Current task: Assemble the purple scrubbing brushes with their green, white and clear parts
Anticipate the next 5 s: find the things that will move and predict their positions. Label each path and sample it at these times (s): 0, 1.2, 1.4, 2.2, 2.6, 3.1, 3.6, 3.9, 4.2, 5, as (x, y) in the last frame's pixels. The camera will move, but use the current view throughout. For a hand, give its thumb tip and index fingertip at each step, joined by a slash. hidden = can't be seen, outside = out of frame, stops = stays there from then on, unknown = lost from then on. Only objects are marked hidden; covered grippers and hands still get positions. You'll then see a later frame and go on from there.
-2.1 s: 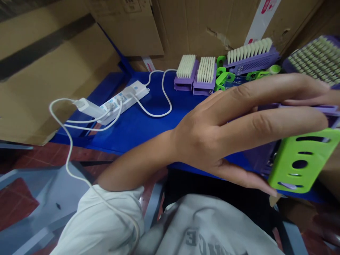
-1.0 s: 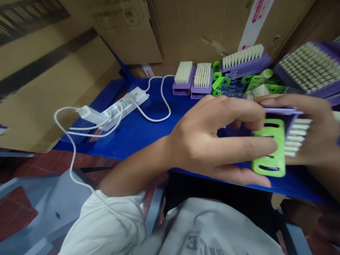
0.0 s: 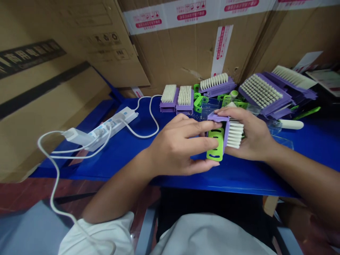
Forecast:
green slotted plastic plate: (215, 144) (215, 153) (213, 152) (229, 151) (224, 144) (222, 142) (220, 137) (215, 134) stops
left hand: (218, 157)/(213, 149) (224, 167)/(216, 144) (226, 175)/(221, 145) (236, 174)/(237, 152) (234, 174)/(233, 134) (229, 172)/(233, 130) (226, 171)/(233, 122) (219, 166)/(221, 114) stops
right hand: (214, 143)/(216, 115) (213, 148)/(208, 122) (213, 147)/(210, 120) (215, 153)/(216, 122) (215, 151)/(216, 117) (214, 151)/(216, 117) (212, 151)/(223, 111) (214, 146)/(210, 130) (214, 148)/(208, 133) (214, 148)/(206, 137)

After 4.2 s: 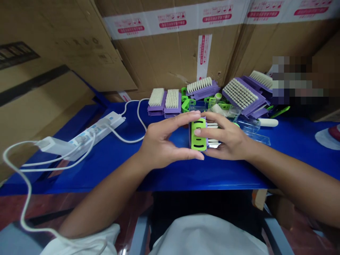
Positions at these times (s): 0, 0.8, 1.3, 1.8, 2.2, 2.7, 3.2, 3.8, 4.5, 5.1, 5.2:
purple scrubbing brush with white bristles: (206, 133) (204, 134) (205, 135) (205, 136) (204, 139) (203, 135) (204, 133) (207, 138) (204, 143) (205, 139) (205, 139)
green slotted plastic plate: (199, 135) (198, 136) (199, 135) (198, 138) (197, 140) (197, 137) (198, 133) (201, 140) (200, 146) (198, 140) (199, 138)
left hand: (202, 165)/(201, 116) (203, 165)/(201, 115) (204, 162)/(199, 139) (203, 152)/(199, 140) (203, 158)/(198, 146) (205, 154)/(195, 145) (205, 151)/(195, 146) (205, 160)/(202, 145) (203, 159)/(194, 155) (204, 159)/(196, 154) (205, 158)/(197, 150)
right hand: (200, 148)/(191, 135) (201, 149)/(191, 138) (200, 153)/(198, 129) (200, 152)/(197, 131) (200, 153)/(195, 136) (201, 152)/(201, 116) (199, 151)/(202, 114) (201, 151)/(202, 120) (200, 156)/(195, 124) (200, 155)/(202, 117) (199, 155)/(202, 117)

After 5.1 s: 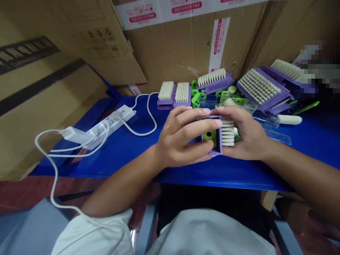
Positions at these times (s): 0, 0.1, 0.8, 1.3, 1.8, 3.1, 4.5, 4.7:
purple scrubbing brush with white bristles: (218, 135) (218, 135) (216, 132) (215, 131) (218, 125) (213, 121) (213, 125) (216, 99)
green slotted plastic plate: (210, 135) (211, 133) (208, 128) (208, 127) (212, 126) (207, 120) (216, 110) (217, 110)
left hand: (215, 155)/(208, 149) (216, 155)/(209, 146) (215, 149)/(203, 146) (217, 149)/(209, 139) unknown
right hand: (210, 151)/(218, 109) (210, 151)/(218, 110) (211, 148)/(215, 107) (209, 149)/(215, 108) (209, 149)/(215, 104) (210, 150)/(211, 100) (213, 137)/(236, 112) (232, 99)/(248, 102)

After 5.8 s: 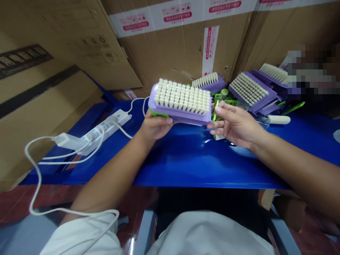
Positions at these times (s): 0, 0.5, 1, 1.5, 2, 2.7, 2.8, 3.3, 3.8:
purple scrubbing brush with white bristles: (181, 103) (182, 103) (183, 104) (183, 104) (180, 102) (193, 105) (196, 106) (199, 113) (195, 113)
green slotted plastic plate: (214, 110) (217, 108) (217, 108) (216, 111) (215, 108) (215, 104) (214, 104) (206, 106) (203, 108)
left hand: (175, 121)/(174, 89) (174, 125)/(172, 97) (175, 127)/(174, 100) (175, 127)/(174, 98) (172, 125)/(173, 101) (193, 130)/(180, 98) (195, 133)/(182, 100) (200, 140)/(193, 105) (196, 132)/(188, 107)
right hand: (209, 108)/(211, 109) (209, 114)/(210, 110) (212, 110)/(213, 112) (211, 111)/(212, 108) (207, 121)/(212, 118) (207, 122)/(227, 106) (208, 122)/(224, 105) (209, 124)/(211, 109) (225, 137)/(214, 130)

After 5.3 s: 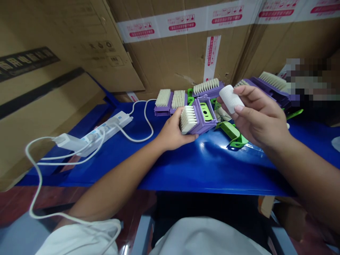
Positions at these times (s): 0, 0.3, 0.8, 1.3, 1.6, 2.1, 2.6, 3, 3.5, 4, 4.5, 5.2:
purple scrubbing brush with white bristles: (197, 117) (196, 117) (198, 117) (197, 117) (196, 118) (193, 117) (192, 117) (193, 118) (194, 118) (195, 118) (196, 123) (198, 126)
white ribbed cap with green end: (231, 100) (235, 100) (240, 95) (230, 101) (236, 102) (222, 107) (220, 111) (219, 112) (218, 112) (219, 113) (223, 120) (223, 124)
left hand: (198, 137)/(191, 111) (196, 135)/(189, 111) (195, 135)/(190, 111) (191, 135)/(187, 112) (191, 134)/(187, 112) (189, 131)/(186, 109) (187, 130)/(185, 108) (188, 131)/(186, 108) (189, 131)/(187, 109) (190, 133)/(190, 109) (192, 137)/(195, 113) (193, 137)/(198, 115)
right hand: (229, 110)/(237, 93) (238, 106)/(242, 88) (246, 100)/(238, 82) (228, 116)/(228, 91) (227, 117)/(236, 98) (220, 114)/(220, 109) (219, 116)/(220, 112) (217, 116)/(220, 114) (216, 118)/(217, 114) (217, 117)/(223, 109) (223, 138)/(215, 111) (219, 141)/(212, 115)

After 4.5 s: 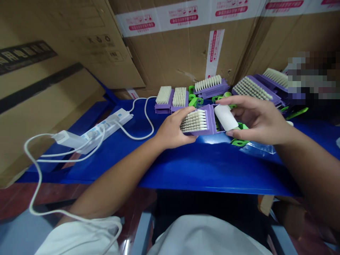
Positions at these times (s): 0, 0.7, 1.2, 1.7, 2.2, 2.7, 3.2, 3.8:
white ribbed cap with green end: (226, 118) (226, 122) (226, 123) (220, 126) (220, 126) (215, 127) stops
right hand: (225, 136)/(218, 108) (221, 140)/(214, 113) (222, 141)/(214, 112) (216, 142)/(209, 117) (224, 139)/(211, 112) (216, 141)/(206, 115) (214, 142)/(207, 113) (213, 142)/(207, 114)

